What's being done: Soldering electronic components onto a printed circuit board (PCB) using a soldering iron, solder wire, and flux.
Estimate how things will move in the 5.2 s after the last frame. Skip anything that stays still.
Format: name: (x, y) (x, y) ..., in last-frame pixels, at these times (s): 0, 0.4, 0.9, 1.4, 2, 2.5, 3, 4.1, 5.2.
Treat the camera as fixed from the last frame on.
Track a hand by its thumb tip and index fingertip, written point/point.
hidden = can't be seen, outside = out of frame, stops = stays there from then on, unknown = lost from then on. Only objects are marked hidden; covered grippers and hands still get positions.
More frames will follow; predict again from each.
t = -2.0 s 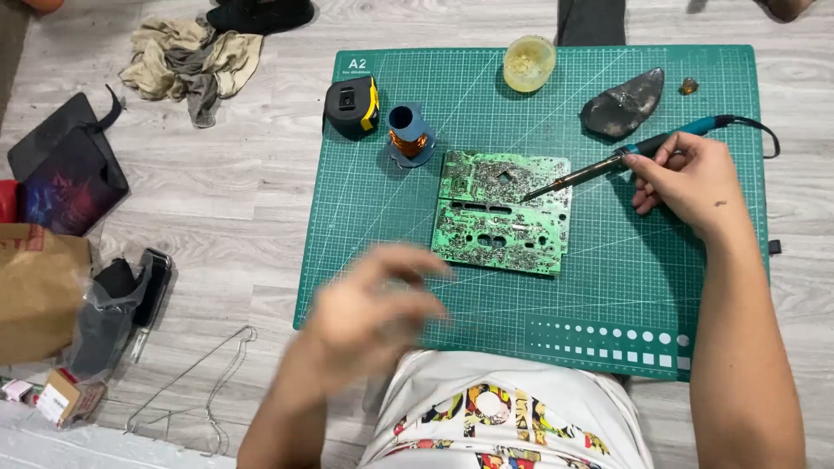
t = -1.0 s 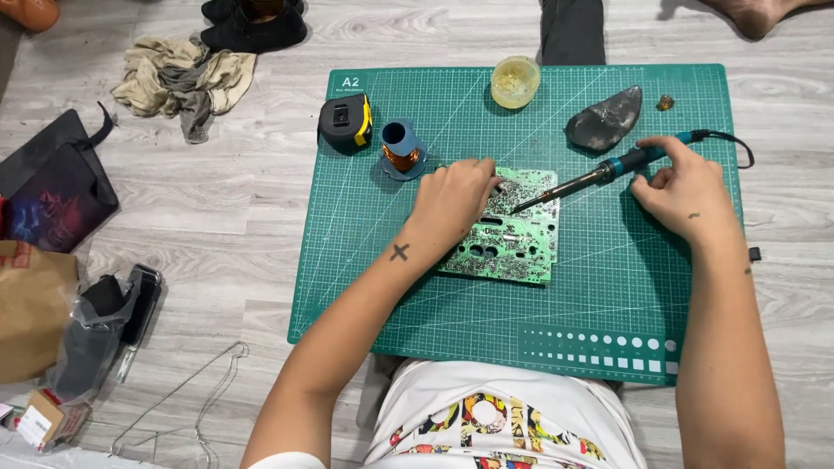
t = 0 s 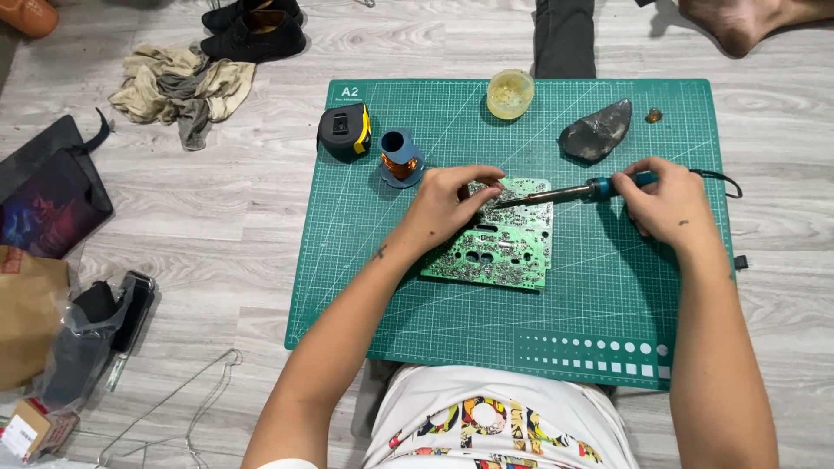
left hand: (494, 192)/(503, 172) (506, 185)/(508, 177) (492, 186)/(493, 182) (512, 184)/(512, 172) (509, 183)/(510, 180) (509, 182)/(509, 182) (509, 184)/(506, 182) (507, 186)/(507, 185) (500, 186)/(506, 185)
right hand: (617, 180)/(624, 182) (528, 199)/(526, 190) (523, 180)/(526, 186) (528, 178)/(526, 183) (524, 180)/(526, 181) (519, 190)/(523, 191) (522, 189)/(522, 185) (521, 189)/(526, 189) (524, 189)/(524, 192)

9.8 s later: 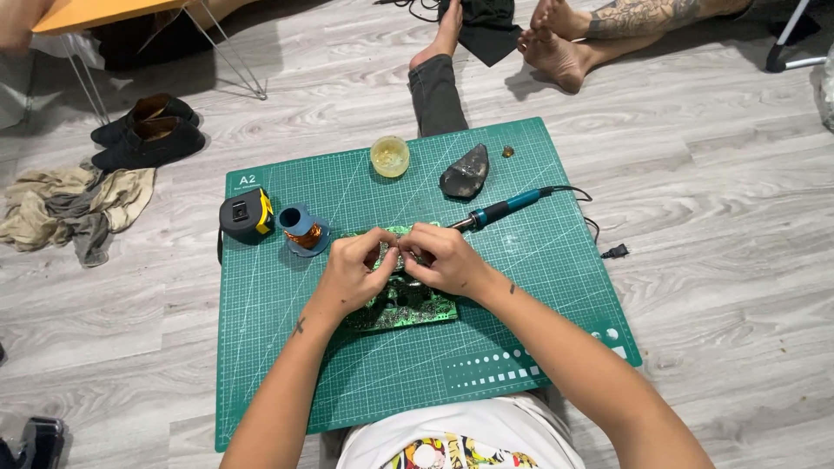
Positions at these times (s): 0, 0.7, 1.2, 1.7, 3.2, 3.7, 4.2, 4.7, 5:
left hand: (392, 249)/(396, 251) (388, 243)/(390, 245) (389, 250)/(394, 250) (368, 236)/(375, 237) (387, 244)/(390, 244) (386, 246)/(393, 244) (388, 240)/(394, 237) (390, 240)/(397, 239) (376, 234)/(382, 231)

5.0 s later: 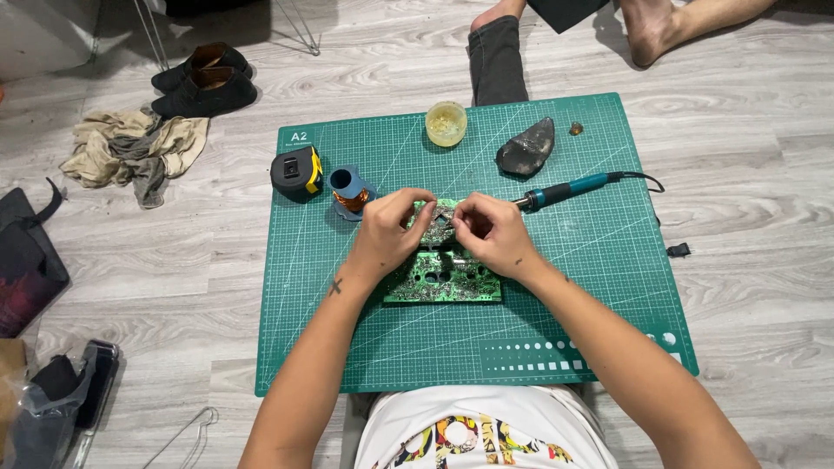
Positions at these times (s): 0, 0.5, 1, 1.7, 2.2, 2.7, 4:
teal and black soldering iron: (536, 199) (535, 201) (534, 200) (535, 199) (535, 199) (543, 184) (579, 195)
left hand: (429, 202)/(436, 200) (431, 223)/(435, 217) (433, 223)/(433, 221) (434, 224)/(432, 221) (434, 224)/(430, 222) (434, 227)/(432, 221) (436, 229)/(432, 228)
right hand: (452, 221)/(454, 224) (546, 187)/(546, 182) (550, 205)/(542, 185) (547, 213)/(542, 189) (548, 213)/(541, 188) (552, 200)/(545, 171) (582, 165)/(580, 178)

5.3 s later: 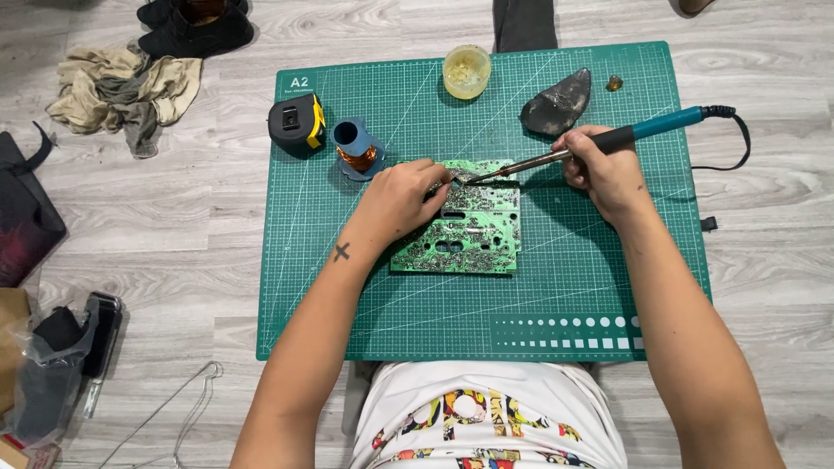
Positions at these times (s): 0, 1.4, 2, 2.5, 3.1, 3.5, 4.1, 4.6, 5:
teal and black soldering iron: (593, 146) (599, 143) (601, 142) (601, 141) (599, 141) (598, 140) (588, 144) (583, 150) (577, 152)
left hand: (445, 186)/(441, 184) (457, 174)/(456, 174) (456, 174)/(452, 174) (460, 171)/(453, 172) (458, 169)/(450, 173) (458, 170)/(451, 174) (458, 176)/(454, 175) (446, 180)/(445, 174) (434, 177)/(433, 172)

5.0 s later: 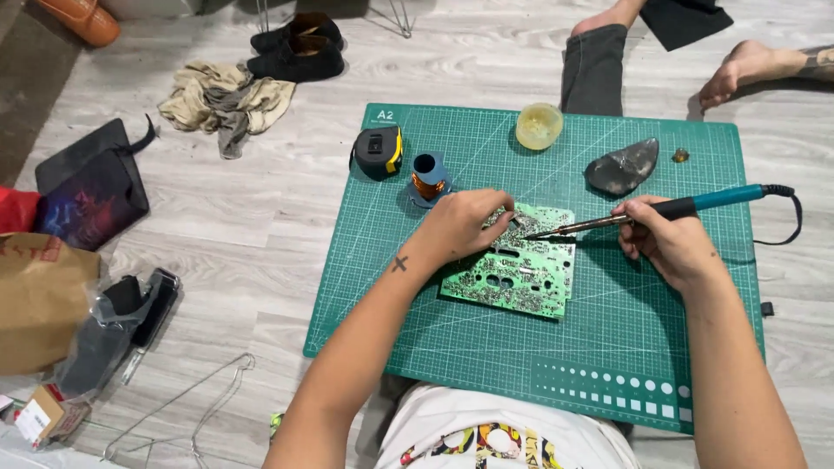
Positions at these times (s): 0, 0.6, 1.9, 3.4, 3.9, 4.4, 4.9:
teal and black soldering iron: (645, 214) (648, 214) (644, 216) (633, 215) (629, 215) stops
left hand: (504, 214)/(504, 209) (473, 244)/(476, 242) (465, 220)/(467, 216) (497, 211)/(494, 207) stops
right hand: (630, 204)/(621, 212) (632, 203)/(623, 210) (629, 205)/(619, 212) (613, 209)/(604, 205) stops

